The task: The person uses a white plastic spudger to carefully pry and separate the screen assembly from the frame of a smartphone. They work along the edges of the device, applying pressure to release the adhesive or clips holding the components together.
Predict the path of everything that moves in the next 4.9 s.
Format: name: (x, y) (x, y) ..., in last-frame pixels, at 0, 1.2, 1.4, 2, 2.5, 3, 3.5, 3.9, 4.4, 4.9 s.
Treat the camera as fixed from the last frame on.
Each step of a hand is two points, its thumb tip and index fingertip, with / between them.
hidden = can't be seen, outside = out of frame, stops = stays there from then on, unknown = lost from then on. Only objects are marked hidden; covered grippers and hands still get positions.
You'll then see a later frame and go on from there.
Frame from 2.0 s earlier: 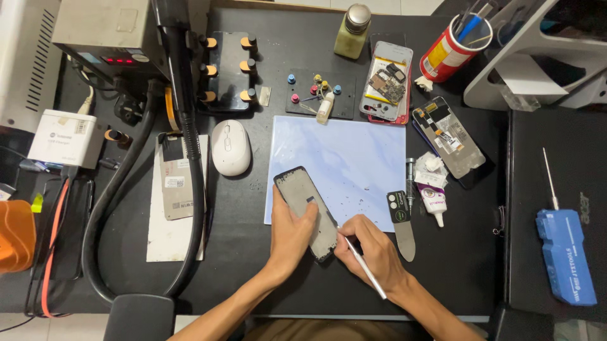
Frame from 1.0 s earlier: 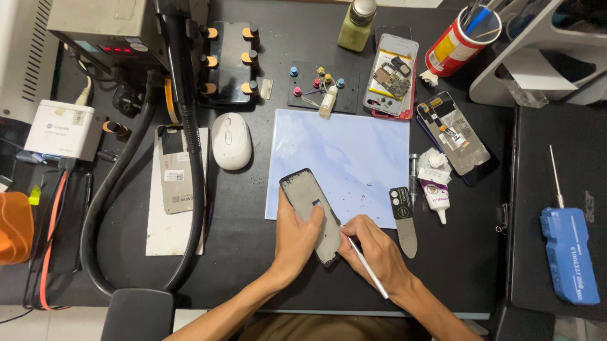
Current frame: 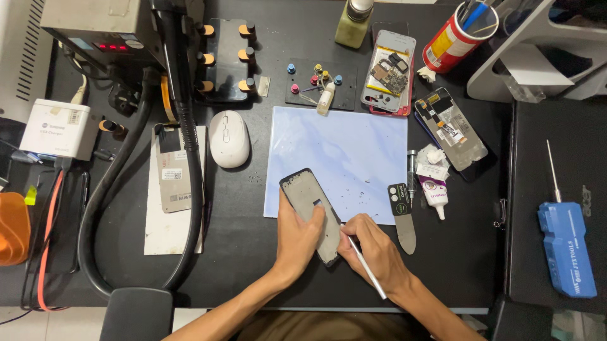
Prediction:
black-edged gray smartphone frame: (313, 217) (314, 217) (326, 228) (325, 222) (340, 225) (337, 225) (335, 227) (328, 219) (321, 219) (321, 219)
thin white spudger tool: (361, 259) (361, 257) (362, 245) (378, 228) (380, 225) (371, 223) (389, 216) (394, 205) (374, 258) (368, 259)
left hand: (320, 206)/(308, 182) (319, 207)/(307, 182) (334, 218)/(322, 193) (330, 211)/(319, 192) (346, 217)/(334, 203) (339, 211)/(331, 204) (334, 211)/(327, 203) (327, 203)/(321, 191) (320, 200)/(309, 184) (321, 202)/(309, 185)
right hand: (343, 238)/(348, 233) (342, 236)/(347, 230) (344, 224)/(350, 217) (347, 223)/(350, 208) (357, 217)/(362, 211) (355, 216)/(361, 211) (365, 211)/(371, 208) (366, 200)/(382, 201) (354, 244)/(359, 231) (350, 240)/(354, 232)

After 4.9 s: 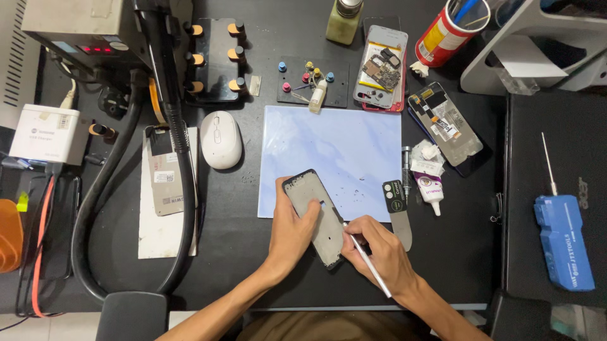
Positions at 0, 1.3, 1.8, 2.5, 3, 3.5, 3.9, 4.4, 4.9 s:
black-edged gray smartphone frame: (316, 219) (318, 223) (318, 223) (321, 227) stops
right hand: (345, 239)/(349, 231) (348, 243)/(353, 235) (346, 238)/(351, 231) (349, 244)/(354, 238) (350, 244)/(358, 240) (349, 243)/(356, 239) (347, 238)/(352, 230) (349, 243)/(357, 239) (349, 243)/(354, 237)

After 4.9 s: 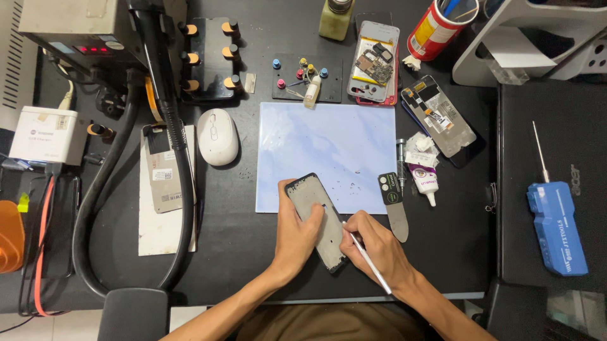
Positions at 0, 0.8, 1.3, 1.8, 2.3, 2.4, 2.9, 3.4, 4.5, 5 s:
black-edged gray smartphone frame: (319, 222) (318, 222) (317, 223) (318, 222) (325, 229) (324, 227) (329, 229) (325, 225) (327, 229) (321, 224)
thin white spudger tool: (364, 255) (367, 257) (365, 256) (363, 255) (365, 248) (368, 245) (377, 221) (364, 217) (378, 209) (381, 199)
left hand: (318, 204)/(307, 186) (318, 204)/(307, 188) (318, 204)/(307, 187) (319, 204)/(308, 187) (324, 209)/(312, 189) (322, 208)/(311, 190) (328, 214)/(316, 190) (327, 214)/(313, 187) (325, 211)/(314, 188) (319, 204)/(309, 186)
right hand: (345, 237)/(350, 230) (345, 238)/(352, 231) (345, 238)/(351, 232) (344, 236)/(350, 229) (346, 227)/(353, 220) (351, 226)/(359, 219) (345, 217)/(349, 200) (342, 210)/(347, 204) (353, 207)/(356, 210) (353, 197)/(371, 196)

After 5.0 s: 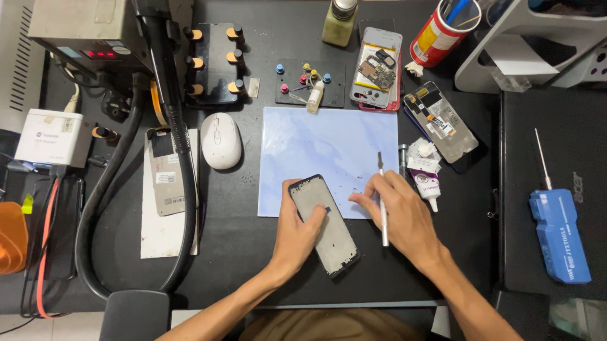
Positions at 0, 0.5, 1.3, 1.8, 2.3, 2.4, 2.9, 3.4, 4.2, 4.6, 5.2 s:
thin white spudger tool: (383, 201) (373, 244) (369, 277) (370, 269) (361, 255) (362, 255) (365, 259) (359, 249) (366, 258) (365, 256) (364, 254)
right hand: (355, 199)/(372, 197) (353, 227)/(358, 215) (349, 254)/(357, 249) (354, 243)/(358, 235) (344, 237)/(349, 230) (345, 236)/(350, 230) (347, 239)/(351, 233) (342, 232)/(346, 224) (348, 241)/(354, 235) (347, 237)/(352, 232) (346, 236)/(351, 230)

